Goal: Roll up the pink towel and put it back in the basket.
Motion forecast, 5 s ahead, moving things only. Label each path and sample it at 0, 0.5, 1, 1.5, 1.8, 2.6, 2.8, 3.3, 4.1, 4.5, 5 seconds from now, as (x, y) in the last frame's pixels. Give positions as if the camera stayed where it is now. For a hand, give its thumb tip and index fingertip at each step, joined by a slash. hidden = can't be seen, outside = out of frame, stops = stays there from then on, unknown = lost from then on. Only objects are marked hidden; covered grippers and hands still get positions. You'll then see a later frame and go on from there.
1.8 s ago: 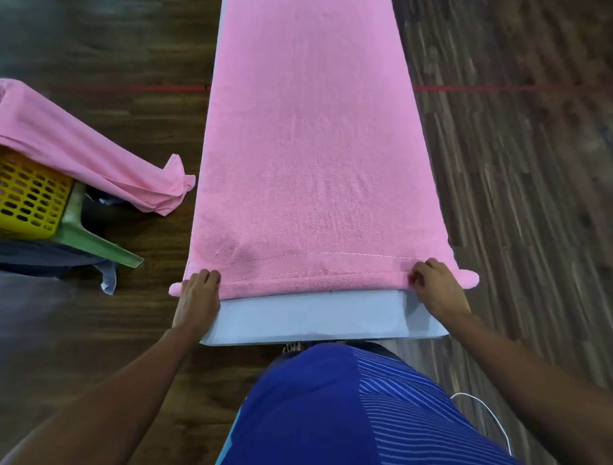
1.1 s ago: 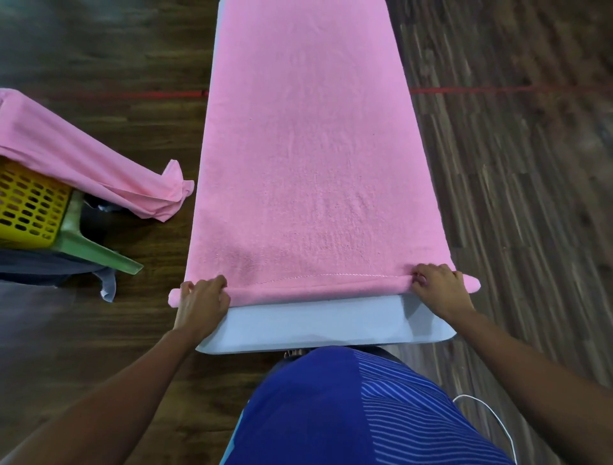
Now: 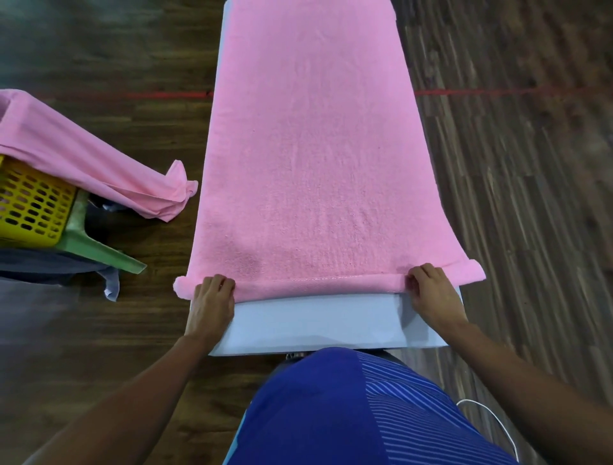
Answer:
pink towel: (316, 153) (317, 154) (317, 154) (317, 153) (316, 153) (317, 154) (316, 153) (316, 168) (318, 177) stops
left hand: (227, 295)/(229, 288) (229, 291)/(231, 290) (230, 294)/(234, 280) (232, 274)/(232, 274) (235, 287)/(237, 277) (234, 278)/(237, 273) (233, 296)/(238, 278) (230, 284)/(230, 279) (232, 284)/(231, 278) (234, 306)/(238, 289) (237, 279)/(237, 274)
right hand: (417, 287)/(415, 280) (414, 280)/(412, 278) (417, 296)/(411, 277) (412, 269)/(413, 263) (409, 285)/(408, 272) (415, 288)/(410, 274) (413, 285)/(405, 270) (409, 280)/(411, 275) (408, 282)/(414, 278) (413, 298)/(409, 281) (409, 277)/(407, 273)

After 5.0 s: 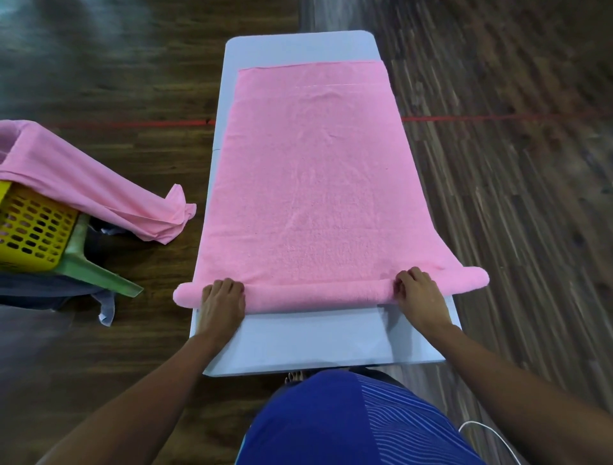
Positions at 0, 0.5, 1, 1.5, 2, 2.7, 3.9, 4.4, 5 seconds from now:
pink towel: (316, 195) (316, 197) (317, 196) (317, 202) (318, 207) (321, 215) (321, 225) (322, 220) (325, 242)
left hand: (238, 298)/(238, 293) (245, 297)/(242, 299) (239, 318)/(241, 295) (240, 311)/(233, 316) (238, 310)/(237, 292) (235, 299)/(237, 288) (249, 299)/(245, 299) (246, 315)/(249, 285) (245, 285)/(244, 277)
right hand: (405, 292)/(403, 288) (399, 286)/(400, 285) (404, 304)/(400, 282) (390, 286)/(386, 277) (400, 301)/(401, 292) (407, 291)/(414, 287) (398, 300)/(396, 288) (406, 311)/(403, 281) (406, 282)/(403, 271)

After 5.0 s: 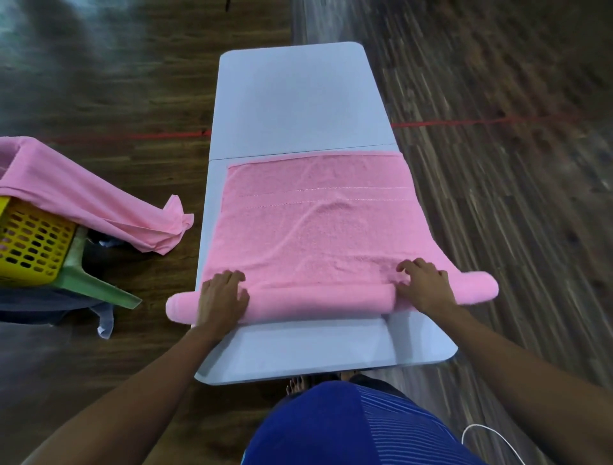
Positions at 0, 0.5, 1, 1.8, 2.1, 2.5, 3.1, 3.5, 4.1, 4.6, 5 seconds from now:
pink towel: (321, 247) (322, 255) (324, 254) (326, 263) (325, 274) (327, 262) (327, 269) (325, 260) (335, 262) (337, 258) (346, 258)
left hand: (243, 292)/(242, 284) (260, 316)/(258, 299) (269, 298)/(260, 283) (256, 310)/(258, 283) (259, 294)/(256, 278) (258, 293)/(257, 269) (270, 292)/(264, 267) (263, 259)/(253, 250) (313, 277)/(310, 246) (400, 282)/(404, 255) (419, 278)/(422, 253)
right hand: (401, 285)/(399, 274) (387, 315)/(382, 295) (377, 289)/(387, 276) (379, 305)/(385, 277) (384, 293)/(382, 275) (386, 289)/(385, 262) (378, 287)/(384, 259) (384, 258)/(392, 240) (383, 273)/(384, 252) (461, 261)/(471, 253) (482, 263)/(480, 262)

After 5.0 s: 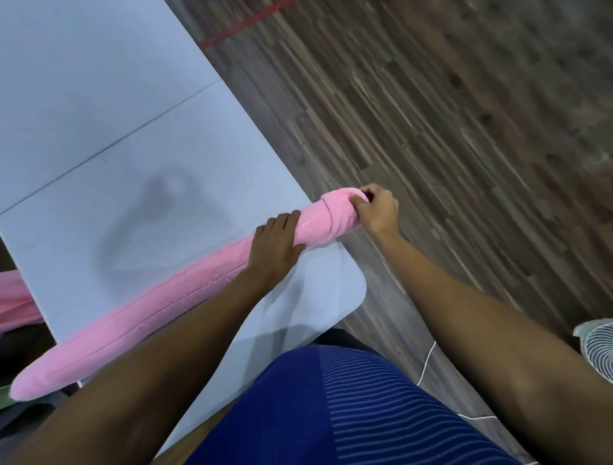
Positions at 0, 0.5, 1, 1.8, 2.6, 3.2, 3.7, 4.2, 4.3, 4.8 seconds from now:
pink towel: (216, 268) (215, 271) (211, 274) (189, 294) (164, 254) (177, 286) (180, 291) outside outside outside
left hand: (303, 246)/(296, 216) (300, 241)/(294, 215) (299, 243)/(291, 216) (146, 343)/(123, 315) (123, 306)/(101, 315) (206, 295)/(183, 287) (157, 364)/(124, 351) outside outside outside
right hand: (355, 198)/(355, 196) (376, 199)/(373, 198) (365, 198)/(366, 188) (269, 266)/(254, 235) (237, 237)/(255, 213) (164, 287)/(216, 235) (186, 298)/(195, 230) outside outside outside

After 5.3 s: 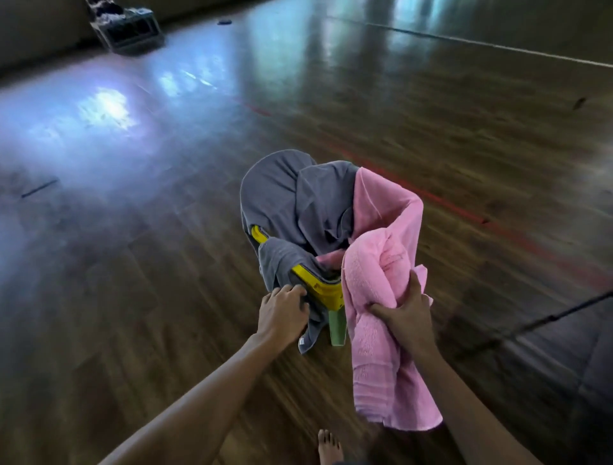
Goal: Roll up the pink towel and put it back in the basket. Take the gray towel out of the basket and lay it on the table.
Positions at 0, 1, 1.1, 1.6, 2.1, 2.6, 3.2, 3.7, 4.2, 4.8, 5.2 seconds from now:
pink towel: (379, 312) (318, 210) (317, 217) (320, 237) (321, 225) (309, 224) stops
gray towel: (285, 267) (310, 296) (308, 305) (308, 317) (309, 310) (302, 293) (298, 287) (299, 289) (297, 286) (296, 287) (302, 290)
left hand: (305, 300)/(306, 290) (297, 244)/(294, 243) (297, 243)/(295, 243) (297, 247)/(293, 251) (293, 245)/(291, 247) (268, 267)/(272, 258) (279, 265)/(276, 263) (286, 269)/(285, 273) (277, 267)/(278, 269) (267, 248)/(268, 254) (279, 247)/(276, 255)
right hand: (364, 303)/(407, 268) (314, 227)/(334, 199) (312, 235)/(323, 207) (320, 258)/(327, 232) (315, 250)/(322, 242) (292, 270)/(293, 263) (295, 261)/(300, 259) (300, 257)/(300, 254) (301, 266)/(299, 259) (297, 245)/(293, 246) (304, 247)/(302, 246)

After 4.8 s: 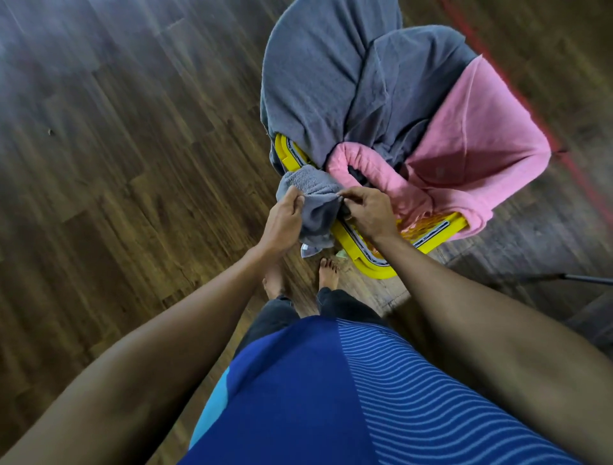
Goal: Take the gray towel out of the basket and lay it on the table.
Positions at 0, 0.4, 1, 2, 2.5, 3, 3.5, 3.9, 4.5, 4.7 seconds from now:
gray towel: (314, 201) (320, 205) (318, 207) (319, 194) (314, 195) (318, 187) (311, 189) (316, 199) stops
left hand: (300, 198)/(301, 206) (318, 200)/(311, 208) (303, 182)/(305, 188) (323, 195)/(320, 200) (318, 153)/(319, 158) (310, 130)/(310, 135) (294, 137)/(295, 142) (325, 165)/(319, 157) (326, 107)/(327, 117) (330, 101)/(333, 115)
right hand: (346, 202)/(338, 197) (355, 207)/(352, 202) (350, 220)/(348, 216) (345, 188)/(343, 187) (340, 188)/(335, 182) (361, 156)/(362, 154) (325, 188)/(327, 189) (325, 144)/(331, 138) (314, 128)/(321, 134) (334, 131)/(341, 139)

